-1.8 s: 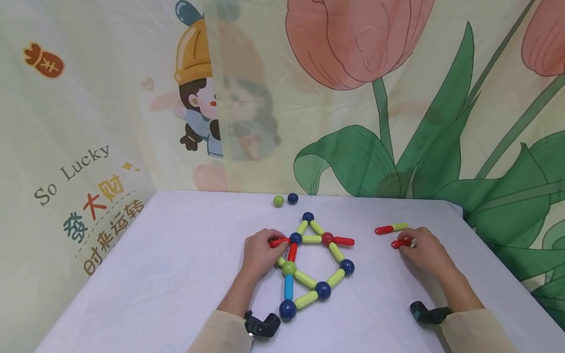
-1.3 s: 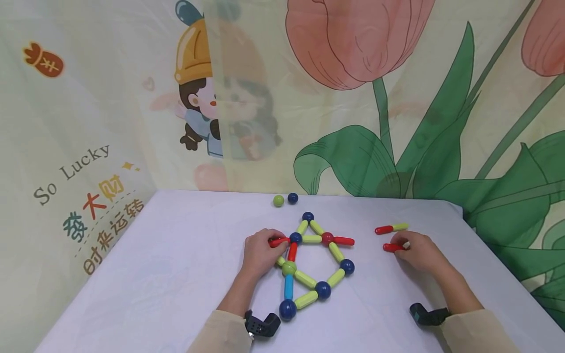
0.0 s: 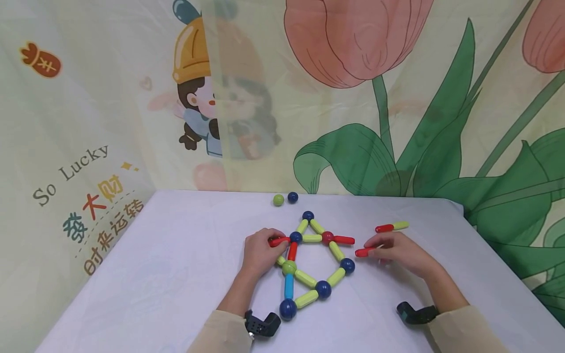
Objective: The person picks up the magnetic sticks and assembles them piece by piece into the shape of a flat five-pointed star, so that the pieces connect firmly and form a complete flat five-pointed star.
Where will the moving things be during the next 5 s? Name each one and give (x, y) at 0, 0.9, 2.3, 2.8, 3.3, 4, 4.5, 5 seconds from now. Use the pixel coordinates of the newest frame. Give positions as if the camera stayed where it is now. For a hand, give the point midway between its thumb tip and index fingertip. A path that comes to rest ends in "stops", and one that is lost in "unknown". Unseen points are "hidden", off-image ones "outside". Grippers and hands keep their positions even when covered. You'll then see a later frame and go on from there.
dark blue magnetic ball: (293, 197) (293, 197) (293, 197) (293, 197) (293, 197) (294, 199) (298, 194) (302, 189)
right hand: (364, 252) (357, 247) (327, 204) (307, 200) (299, 198) (291, 199) (297, 193) (301, 188)

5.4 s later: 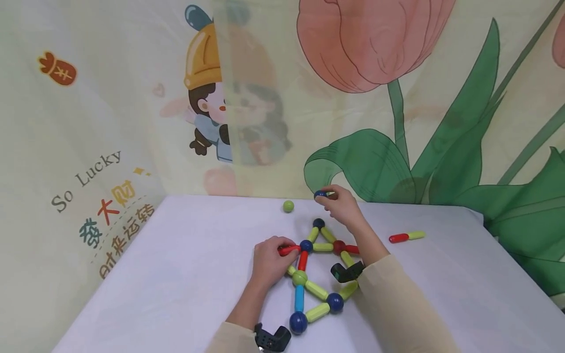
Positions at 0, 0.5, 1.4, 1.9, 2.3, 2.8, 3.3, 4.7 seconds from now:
dark blue magnetic ball: (320, 196) (328, 203) (350, 222) (366, 231) (377, 243) (377, 250) (375, 251) (370, 242)
right hand: (318, 195) (325, 202) (348, 221) (363, 230) (374, 243) stops

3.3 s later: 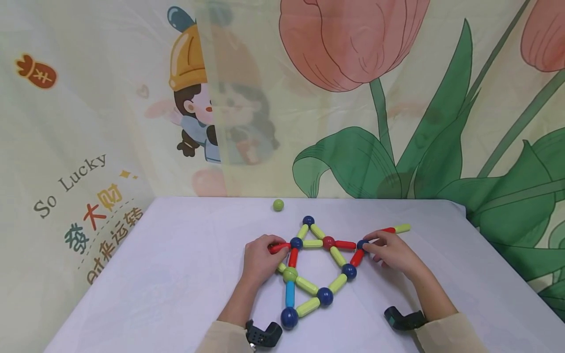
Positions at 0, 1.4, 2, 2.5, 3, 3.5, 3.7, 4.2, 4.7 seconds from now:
magnetic star assembly: (312, 270) (319, 268) (327, 267) (321, 261) stops
red magnetic stick: (357, 258) (355, 249) (346, 239) (330, 229) stops
dark blue magnetic ball: (363, 245) (357, 237) (342, 226) (323, 218) (319, 218) stops
red magnetic stick: (388, 230) (388, 230) (388, 230) (388, 230) (387, 231) (387, 232) (383, 234) (375, 235) (359, 240)
left hand: (284, 246) (283, 244) (289, 250) (284, 235) (279, 238) stops
right hand: (363, 245) (362, 242) (352, 248) (344, 248) (373, 233) (386, 235) (385, 239) (374, 241) (359, 246)

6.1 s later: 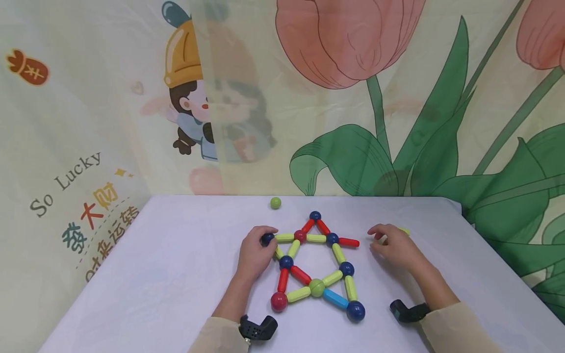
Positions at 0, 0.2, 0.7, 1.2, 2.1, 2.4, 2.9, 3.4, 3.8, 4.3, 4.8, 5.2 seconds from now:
lime green magnetic stick: (404, 231) (404, 231) (404, 231) (400, 231) (395, 234) (394, 232) (382, 239) (370, 247) (363, 255) (360, 260) (358, 259) (356, 254)
right hand: (369, 243) (375, 241) (392, 237) (404, 231) (400, 236) (399, 234) (383, 240) (368, 247) (362, 252) (358, 256) (357, 254) (358, 245)

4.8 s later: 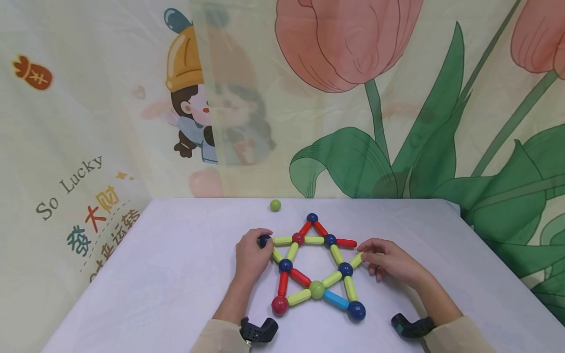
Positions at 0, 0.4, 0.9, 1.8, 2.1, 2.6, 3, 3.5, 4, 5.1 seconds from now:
lime green magnetic ball: (275, 205) (275, 205) (275, 205) (275, 205) (275, 205) (275, 205) (275, 204) (280, 199) (287, 189) (341, 207)
right hand: (357, 255) (357, 247) (343, 217) (297, 202) (290, 200) (281, 200) (274, 205) (277, 201) (286, 188) (340, 205)

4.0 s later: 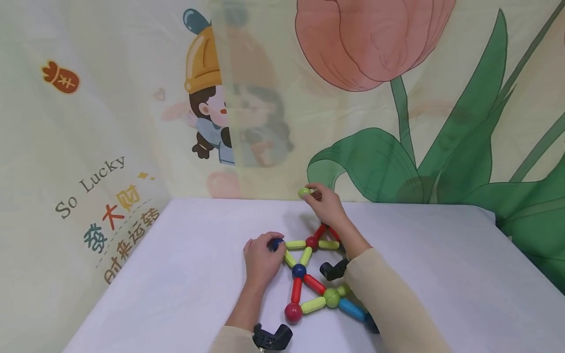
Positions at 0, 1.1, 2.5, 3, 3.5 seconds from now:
lime green magnetic ball: (304, 193) (363, 214) (385, 257) stops
right hand: (303, 192) (361, 212) (381, 256) (375, 254) (375, 254)

